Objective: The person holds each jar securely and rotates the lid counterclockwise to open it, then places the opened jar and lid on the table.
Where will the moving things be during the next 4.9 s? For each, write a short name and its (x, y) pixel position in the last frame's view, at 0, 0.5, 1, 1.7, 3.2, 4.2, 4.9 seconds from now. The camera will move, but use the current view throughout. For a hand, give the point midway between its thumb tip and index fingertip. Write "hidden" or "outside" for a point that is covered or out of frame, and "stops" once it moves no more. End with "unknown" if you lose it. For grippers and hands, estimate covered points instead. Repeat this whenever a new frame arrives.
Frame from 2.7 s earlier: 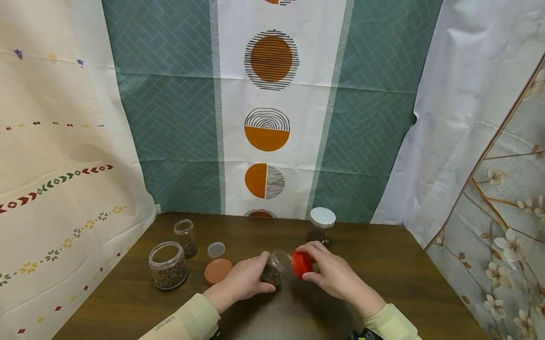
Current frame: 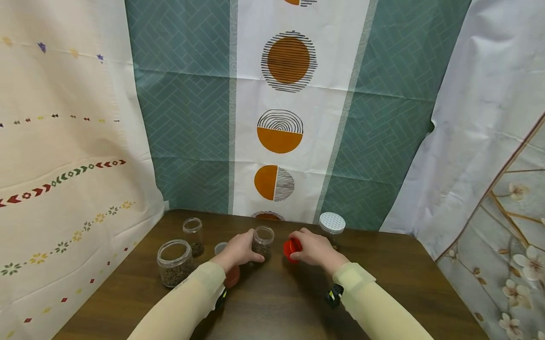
left hand: (258, 251) (256, 249) (255, 247) (256, 247) (255, 248) (254, 233) (268, 239)
right hand: (288, 249) (283, 246) (281, 247) (279, 251) (279, 251) (277, 243) (288, 248)

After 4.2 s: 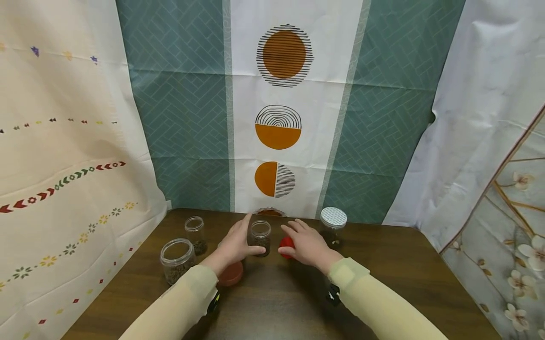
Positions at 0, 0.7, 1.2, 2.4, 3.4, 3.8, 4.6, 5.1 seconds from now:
tall clear jar with dried herbs: (331, 234) (331, 234) (331, 234) (331, 234) (331, 234) (331, 234) (320, 233) (324, 241)
white checkered lid: (334, 216) (334, 216) (334, 216) (334, 216) (334, 216) (334, 216) (324, 217) (328, 225)
left hand: (255, 231) (269, 236) (280, 244) (303, 242) (307, 226) (307, 226) unknown
right hand: (278, 239) (289, 244) (304, 244) (326, 236) (329, 222) (325, 220) (318, 217) (321, 226)

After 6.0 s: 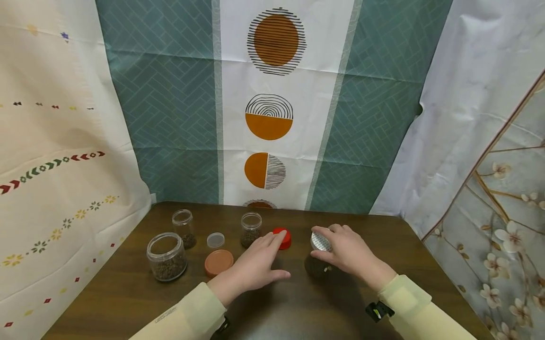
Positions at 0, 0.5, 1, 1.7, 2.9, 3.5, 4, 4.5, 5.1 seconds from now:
tall clear jar with dried herbs: (318, 261) (313, 271) (296, 278) (287, 276) stops
white checkered lid: (321, 243) (317, 255) (311, 262) (307, 267) (308, 270) stops
left hand: (285, 253) (285, 267) (285, 274) (286, 280) (282, 284) stops
right hand: (311, 243) (305, 256) (297, 260) (292, 263) (297, 260) (295, 261) (297, 263) (296, 267) (296, 268)

